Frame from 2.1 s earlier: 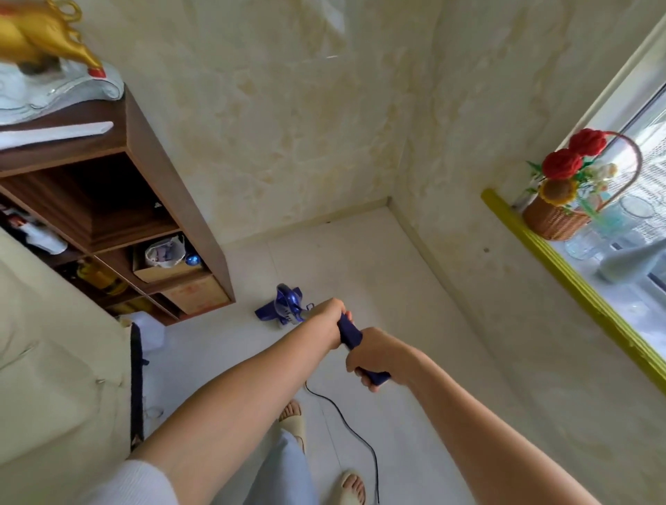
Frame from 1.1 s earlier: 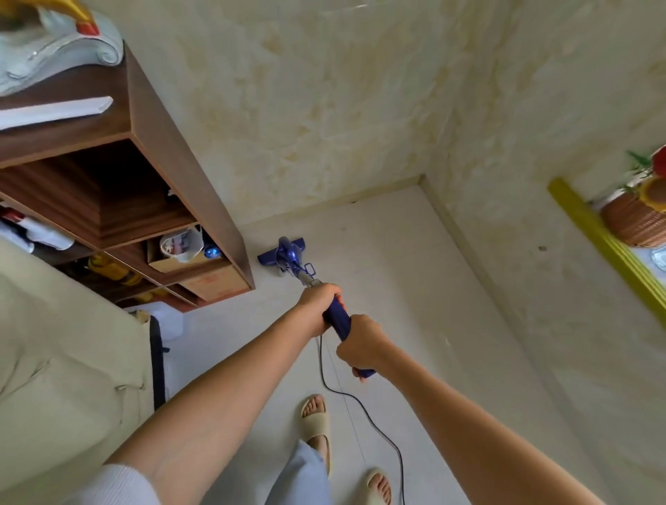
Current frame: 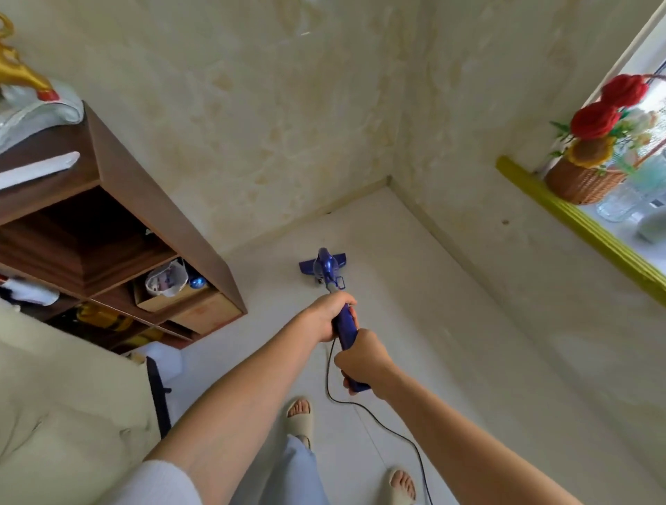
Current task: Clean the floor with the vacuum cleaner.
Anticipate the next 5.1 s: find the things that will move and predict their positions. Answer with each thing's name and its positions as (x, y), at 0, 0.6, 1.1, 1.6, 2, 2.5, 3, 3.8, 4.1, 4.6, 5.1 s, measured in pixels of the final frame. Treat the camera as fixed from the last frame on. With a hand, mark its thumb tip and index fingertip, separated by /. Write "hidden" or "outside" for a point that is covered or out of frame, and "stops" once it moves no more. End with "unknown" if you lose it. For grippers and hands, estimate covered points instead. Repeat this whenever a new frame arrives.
blue stick vacuum cleaner: (332, 281) (278, 202) (263, 207) (268, 251) (277, 383) (278, 424) (301, 329) outside (368, 425) (391, 371) (405, 327)
left hand: (357, 308)/(352, 309) (299, 226)/(295, 224) (292, 235)/(285, 231) (306, 274)/(298, 277) (338, 401)/(332, 413) (293, 457)/(290, 456) (323, 364)/(316, 366) outside/(357, 504) (377, 470)/(371, 469) (406, 421)/(405, 422) (396, 357)/(393, 351)
right hand: (347, 361)/(345, 349) (287, 257)/(288, 250) (273, 268)/(275, 262) (289, 321)/(291, 312) (329, 482)/(323, 479) outside (289, 424)/(294, 410) outside outside/(326, 482) (353, 474)/(360, 461) (334, 372)/(350, 353)

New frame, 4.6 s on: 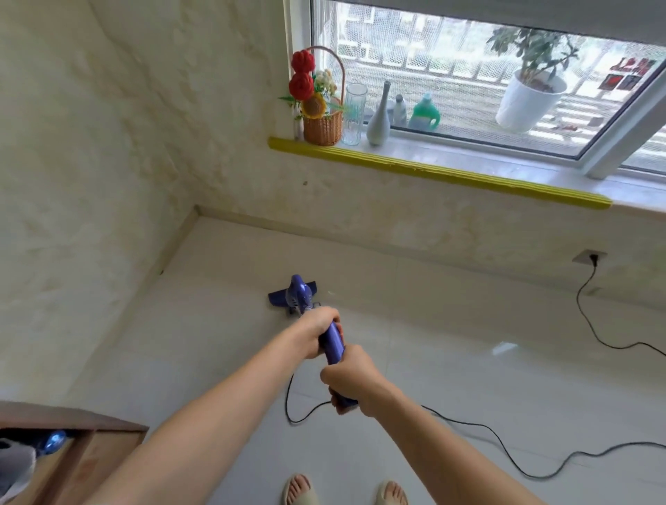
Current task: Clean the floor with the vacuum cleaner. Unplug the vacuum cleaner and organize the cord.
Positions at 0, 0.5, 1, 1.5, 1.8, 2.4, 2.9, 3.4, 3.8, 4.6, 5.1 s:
blue stick vacuum cleaner: (304, 299) (291, 266) (309, 238) (338, 291) (351, 352) (363, 412) (367, 413) (377, 432) (358, 403) (297, 356) (297, 356)
left hand: (338, 324)/(337, 322) (301, 292)/(296, 287) (322, 262)/(317, 258) (372, 326)/(368, 319) (375, 392)/(369, 385) (376, 399)/(382, 427) (373, 421)/(379, 436) (395, 338)/(406, 354) (371, 292)/(381, 310) (492, 417)/(493, 424) outside/(657, 340)
right hand: (332, 376)/(329, 365) (267, 333)/(269, 317) (314, 299)/(314, 289) (373, 370)/(372, 360) (359, 459)/(358, 435) outside outside (408, 388)/(408, 387) (370, 320)/(373, 324) (602, 442)/(589, 443) outside

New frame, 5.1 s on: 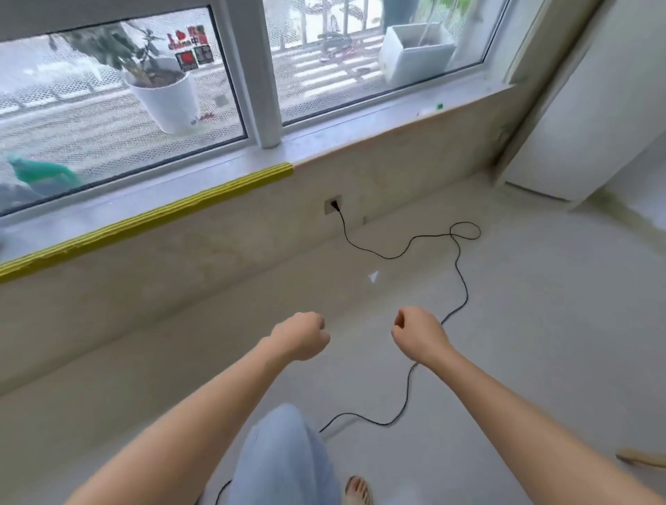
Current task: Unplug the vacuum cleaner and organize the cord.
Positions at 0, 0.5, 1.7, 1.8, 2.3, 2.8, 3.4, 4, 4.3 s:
black power cord with plug: (465, 292) (465, 292) (453, 257) (457, 260) (462, 283) (462, 283) (462, 283) (310, 432) (275, 448)
left hand: (320, 330)/(316, 332) (327, 235)/(330, 235) (338, 229)/(339, 228) (338, 247)/(339, 248) (367, 246)/(368, 250) (415, 236)/(416, 243) (321, 396)/(322, 405) (286, 432)/(289, 446) (279, 446)/(281, 438)
right hand: (402, 325)/(399, 327) (372, 222)/(371, 223) (363, 250)/(363, 251) (372, 263)/(370, 263) (389, 268)/(387, 270) (418, 266)/(416, 269) (275, 423)/(277, 429) (244, 457)/(251, 465) (252, 468)/(260, 478)

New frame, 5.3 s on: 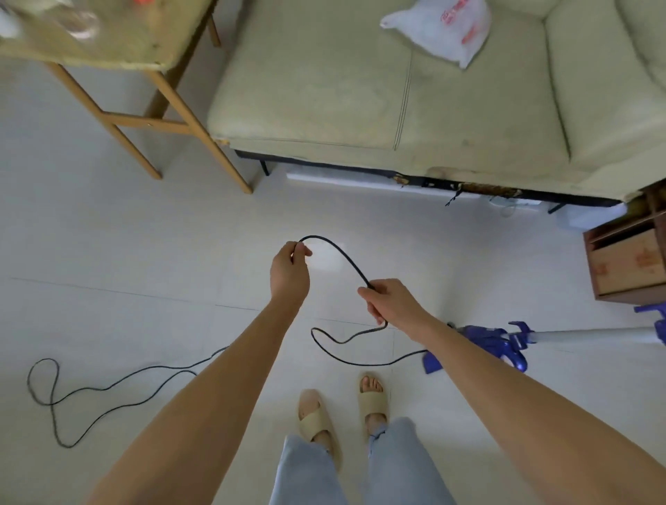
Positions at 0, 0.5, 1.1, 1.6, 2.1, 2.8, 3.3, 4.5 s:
black power cord with plug: (335, 246) (336, 264) (353, 305) (346, 345) (370, 359) (378, 312) (388, 279) (385, 326)
left hand: (295, 246)/(309, 255) (257, 244)/(278, 244) (326, 318)/(329, 333) (294, 352)/(297, 365) (340, 351)/(329, 350) (346, 303)/(357, 305) (316, 345)/(322, 348) (310, 341)/(315, 350)
right hand: (363, 292)/(373, 305) (387, 308)/(399, 327) (338, 256)/(329, 278) (376, 318)/(387, 347) (339, 334)/(356, 370) (345, 354)/(344, 351) (378, 288)/(372, 297) (374, 335)/(377, 350)

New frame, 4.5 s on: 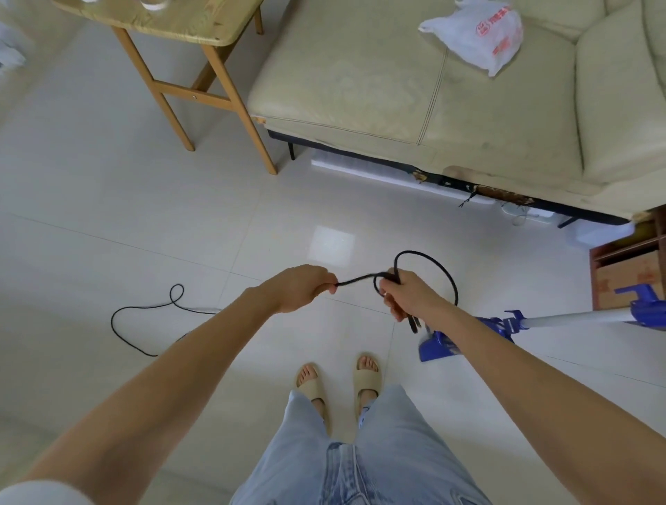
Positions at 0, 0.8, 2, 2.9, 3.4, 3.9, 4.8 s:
black power cord with plug: (393, 276) (410, 250) (371, 295) (381, 268) (422, 247) (377, 294) (384, 256)
left hand: (329, 280)/(332, 291) (293, 295)/(293, 307) (359, 274)/(344, 280) (312, 265)/(307, 291) (301, 343)/(303, 336) (356, 285)/(353, 301) (296, 253)/(313, 266)
right hand: (383, 283)/(385, 294) (414, 251)/(426, 263) (349, 256)/(347, 275) (391, 224)/(411, 251) (438, 204)/(419, 207) (357, 268)/(355, 279) (363, 252)/(375, 274)

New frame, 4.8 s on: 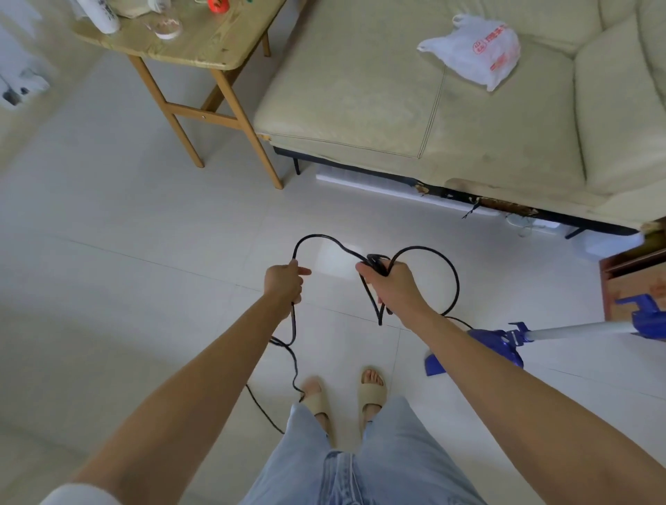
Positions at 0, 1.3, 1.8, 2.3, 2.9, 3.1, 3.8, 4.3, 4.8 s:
black power cord with plug: (380, 267) (366, 288) (398, 217) (384, 238) (404, 253) (401, 242) (444, 277) (394, 278) (405, 279)
left hand: (294, 264)/(310, 277) (328, 268)/(314, 284) (272, 219)/(272, 216) (309, 249)/(306, 273) (341, 279)/(344, 291) (354, 271)/(356, 288) (346, 265)/(346, 272) (379, 267)/(370, 286) (343, 252)/(337, 257)
right hand: (358, 263)/(370, 284) (338, 253)/(353, 284) (381, 217)/(388, 228) (390, 196)/(402, 212) (395, 213)/(374, 236) (373, 234)/(357, 263) (417, 252)/(413, 275) (370, 237)/(378, 258) (392, 242)/(411, 255)

